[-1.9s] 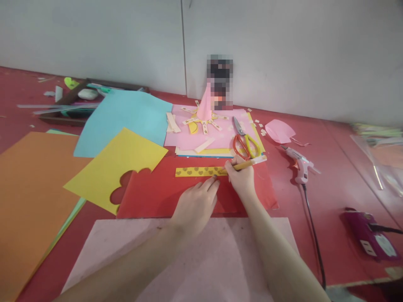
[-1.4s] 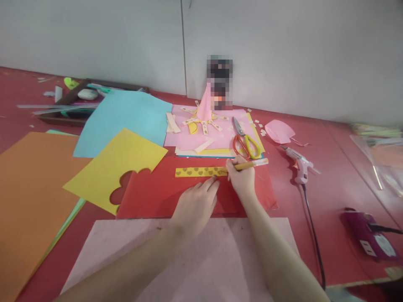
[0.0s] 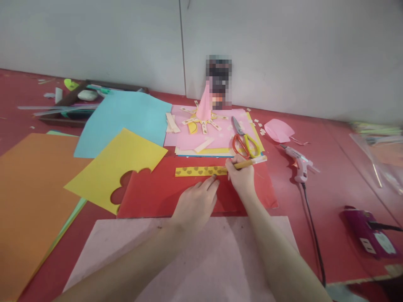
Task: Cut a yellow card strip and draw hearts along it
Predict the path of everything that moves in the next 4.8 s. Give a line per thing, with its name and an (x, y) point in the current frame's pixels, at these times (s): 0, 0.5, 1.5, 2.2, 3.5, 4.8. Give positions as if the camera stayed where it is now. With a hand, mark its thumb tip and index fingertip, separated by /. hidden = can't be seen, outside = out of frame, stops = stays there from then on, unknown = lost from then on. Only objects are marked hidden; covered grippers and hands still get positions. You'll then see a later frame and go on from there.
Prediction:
yellow card strip with hearts: (202, 171) (202, 171) (202, 171) (206, 171) (207, 173) (214, 165)
gold marker pen with clear cap: (242, 164) (242, 165) (253, 164) (240, 172) (242, 174) (251, 169)
left hand: (212, 192)/(218, 182) (212, 192)/(218, 183) (212, 194)/(220, 182) (198, 171)/(200, 164) (199, 172)/(200, 170) (196, 165)/(199, 163)
right hand: (228, 161)/(234, 170) (228, 162)/(234, 170) (237, 154)/(238, 164) (231, 159)/(228, 160) (233, 160)/(227, 161) (238, 158)/(237, 161)

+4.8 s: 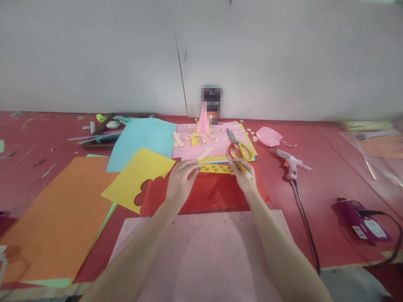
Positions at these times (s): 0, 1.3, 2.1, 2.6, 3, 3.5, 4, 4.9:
yellow card strip with hearts: (213, 169) (212, 163) (212, 162) (212, 170) (214, 172) (212, 172) (213, 174) (210, 177)
gold marker pen with clear cap: (244, 169) (249, 169) (256, 168) (248, 171) (247, 172) (247, 173) (268, 166) (235, 172)
left hand: (199, 170)/(201, 169) (185, 159)/(184, 168) (178, 160)/(177, 169) (175, 169)/(173, 175) (207, 177)/(208, 166) (225, 193)/(219, 179) (225, 199)/(222, 182) (223, 201)/(222, 188)
right hand: (232, 162)/(232, 164) (234, 164)/(238, 159) (245, 159)/(248, 157) (241, 163)/(240, 160) unknown

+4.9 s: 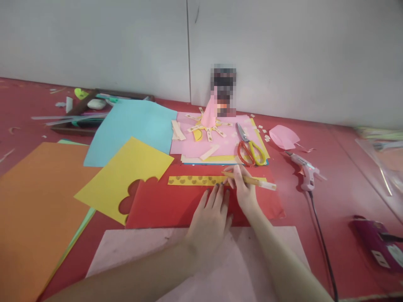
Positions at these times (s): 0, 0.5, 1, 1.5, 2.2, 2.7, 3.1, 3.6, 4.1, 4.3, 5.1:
right hand: (238, 167)/(227, 172) (236, 164)/(231, 172) (230, 167)/(232, 177) (228, 168)/(235, 180) (227, 168)/(233, 181) (225, 170)/(232, 181) (227, 171)/(234, 181) (228, 169)/(234, 179) (230, 169)/(235, 179) (230, 170)/(236, 180) (226, 170)/(232, 181)

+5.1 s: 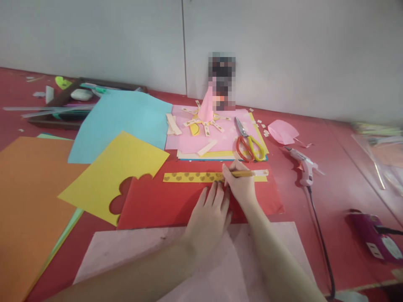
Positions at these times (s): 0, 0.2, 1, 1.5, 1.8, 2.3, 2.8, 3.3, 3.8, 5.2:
gold marker pen with clear cap: (242, 174) (242, 174) (243, 174) (244, 173) (244, 174) (244, 173) (245, 172) (245, 173) (245, 172) (256, 171)
right hand: (224, 166)/(231, 178) (225, 168)/(231, 178) (225, 165)/(231, 177) (226, 165)/(233, 177) (226, 166)/(232, 177) (225, 166)/(231, 177) (228, 167)/(235, 176) (228, 166)/(235, 176) (229, 165)/(235, 175) (238, 161)/(243, 173)

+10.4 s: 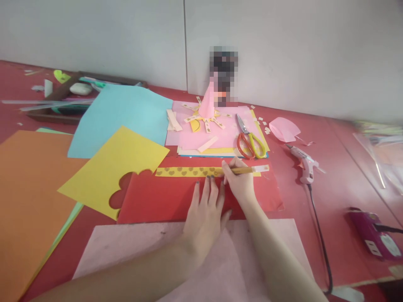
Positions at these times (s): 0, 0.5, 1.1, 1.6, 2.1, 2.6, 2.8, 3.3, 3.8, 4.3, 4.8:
gold marker pen with clear cap: (242, 170) (241, 171) (240, 171) (242, 171) (242, 171) (242, 170) (242, 170) (243, 170) (241, 171) (245, 171) (259, 167)
right hand: (224, 162)/(230, 174) (224, 165)/(231, 175) (224, 164)/(229, 175) (224, 163)/(230, 174) (225, 165)/(230, 174) (225, 163)/(230, 174) (225, 164)/(230, 174) (226, 164)/(231, 174) (224, 164)/(229, 174) (227, 164)/(233, 173) (242, 157)/(246, 169)

